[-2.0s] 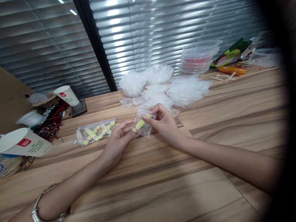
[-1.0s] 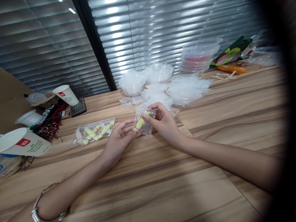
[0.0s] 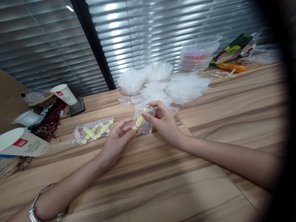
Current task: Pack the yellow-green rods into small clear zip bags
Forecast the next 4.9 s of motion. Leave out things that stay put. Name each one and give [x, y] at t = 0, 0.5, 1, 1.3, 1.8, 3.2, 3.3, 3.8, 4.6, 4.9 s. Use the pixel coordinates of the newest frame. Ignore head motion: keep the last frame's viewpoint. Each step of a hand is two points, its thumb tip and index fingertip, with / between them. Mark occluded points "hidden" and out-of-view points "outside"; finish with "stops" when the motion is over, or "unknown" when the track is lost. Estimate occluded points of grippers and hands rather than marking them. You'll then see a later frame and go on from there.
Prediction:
small clear zip bag: [143, 120] [136, 120] [135, 120] [135, 120] [134, 119] [136, 122] stops
yellow-green rod: [140, 120] [135, 117] [134, 117] [135, 117] [134, 117] [135, 122] [135, 122] [137, 121] stops
left hand: [137, 129]/[136, 119] [128, 122]/[127, 117] [127, 122]/[125, 118] [126, 122]/[125, 118] [128, 123]/[123, 114] [131, 125]/[128, 119] [131, 125]/[128, 119] [130, 124]/[129, 122] stops
right hand: [144, 113]/[146, 108] [146, 114]/[141, 111] [142, 117]/[139, 113] [142, 117]/[140, 112] [142, 117]/[139, 111] [139, 121]/[134, 121] [139, 121]/[134, 121] [140, 122]/[137, 122] [141, 123]/[139, 122] [142, 124]/[140, 122]

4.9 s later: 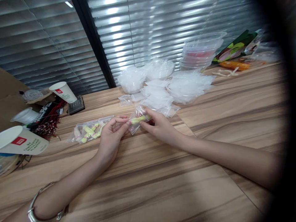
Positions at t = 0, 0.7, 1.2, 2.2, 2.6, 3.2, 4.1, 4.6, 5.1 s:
small clear zip bag: [137, 120] [134, 117] [135, 118] [133, 117] [133, 118] [132, 122] [136, 126] stops
yellow-green rod: [139, 119] [135, 115] [136, 118] [132, 119] [132, 119] [130, 120] stops
left hand: [131, 123]/[128, 122] [126, 120]/[124, 118] [127, 121]/[125, 118] [125, 120]/[119, 111] [120, 118]/[119, 113] [122, 119]/[116, 115] [125, 120]/[122, 120] stops
right hand: [143, 122]/[140, 120] [146, 111]/[139, 110] [146, 115]/[143, 113] [143, 121]/[139, 112] [142, 121]/[139, 112] [138, 128]/[133, 119] [137, 127]/[140, 134] stops

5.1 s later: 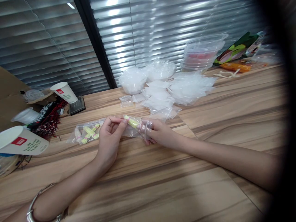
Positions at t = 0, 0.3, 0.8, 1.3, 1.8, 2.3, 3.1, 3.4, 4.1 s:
small clear zip bag: [137, 127] [138, 127] [137, 128] [136, 130] [136, 130] [136, 130] [137, 132] [137, 131] [136, 133]
yellow-green rod: [133, 123] [133, 124] [132, 124] [132, 126] [132, 125] [132, 125] [132, 129] [132, 127] [131, 131]
left hand: [126, 121]/[122, 123] [128, 122]/[120, 122] [125, 121]/[122, 116] [125, 121]/[123, 116] [126, 121]/[126, 118] [127, 122]/[129, 120] [127, 124]/[126, 122] [127, 122]/[127, 120] [126, 125]/[125, 124]
right hand: [139, 127]/[143, 137] [139, 128]/[142, 136] [138, 130]/[140, 135] [136, 131]/[139, 137] [137, 131]/[138, 136] [136, 131]/[139, 137] [137, 135]/[142, 140] [137, 132]/[140, 138] [135, 135]/[142, 141]

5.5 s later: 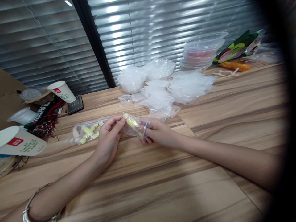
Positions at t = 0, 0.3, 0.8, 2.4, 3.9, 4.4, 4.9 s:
small clear zip bag: [136, 126] [135, 127] [137, 127] [133, 124] [131, 121] [133, 121] [132, 125]
pale pink rod: hidden hidden hidden hidden [188, 148] [149, 125] [151, 114]
left hand: [125, 120]/[126, 118] [125, 120]/[125, 121] [126, 121]/[127, 118] [130, 122]/[129, 119] [126, 122]/[122, 122] [127, 123]/[122, 123] [127, 125]/[121, 122]
right hand: [137, 128]/[138, 133] [137, 132]/[137, 137] [137, 133]/[137, 138] [138, 130]/[142, 138] [183, 137]/[173, 127] [152, 118]/[147, 111] [159, 110]/[162, 110]

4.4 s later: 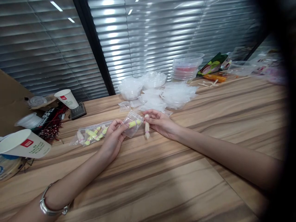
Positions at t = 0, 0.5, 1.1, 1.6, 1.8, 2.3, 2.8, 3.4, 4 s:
small clear zip bag: [133, 123] [132, 127] [135, 128] [136, 127] [137, 127] [137, 128] [137, 128] [135, 128] [139, 127]
yellow-green rod: [132, 124] [132, 128] [134, 130] [134, 128] [135, 129] [135, 129] [135, 129] [135, 128] [137, 128]
pale pink rod: [147, 126] [148, 117] [143, 121] stops
left hand: [129, 124]/[124, 125] [129, 126]/[123, 125] [132, 127]/[127, 125] [133, 125]/[129, 120] [135, 126]/[132, 121] [136, 127]/[133, 122] [135, 127]/[133, 121] [132, 125]/[132, 120] [137, 129]/[136, 124]
right hand: [149, 120]/[145, 114] [154, 114]/[157, 113] [152, 119]/[154, 117] [151, 119]/[153, 117] [151, 119]/[153, 117] [151, 117]/[153, 119] [151, 117]/[150, 120] [147, 123]/[147, 123] [150, 120]/[151, 124]

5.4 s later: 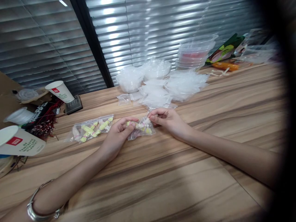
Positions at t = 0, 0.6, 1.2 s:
left hand: [137, 124]/[138, 120] [142, 130]/[137, 114] [142, 134]/[141, 117]
right hand: [150, 118]/[148, 119] [152, 116]/[151, 110] [152, 119]/[154, 117]

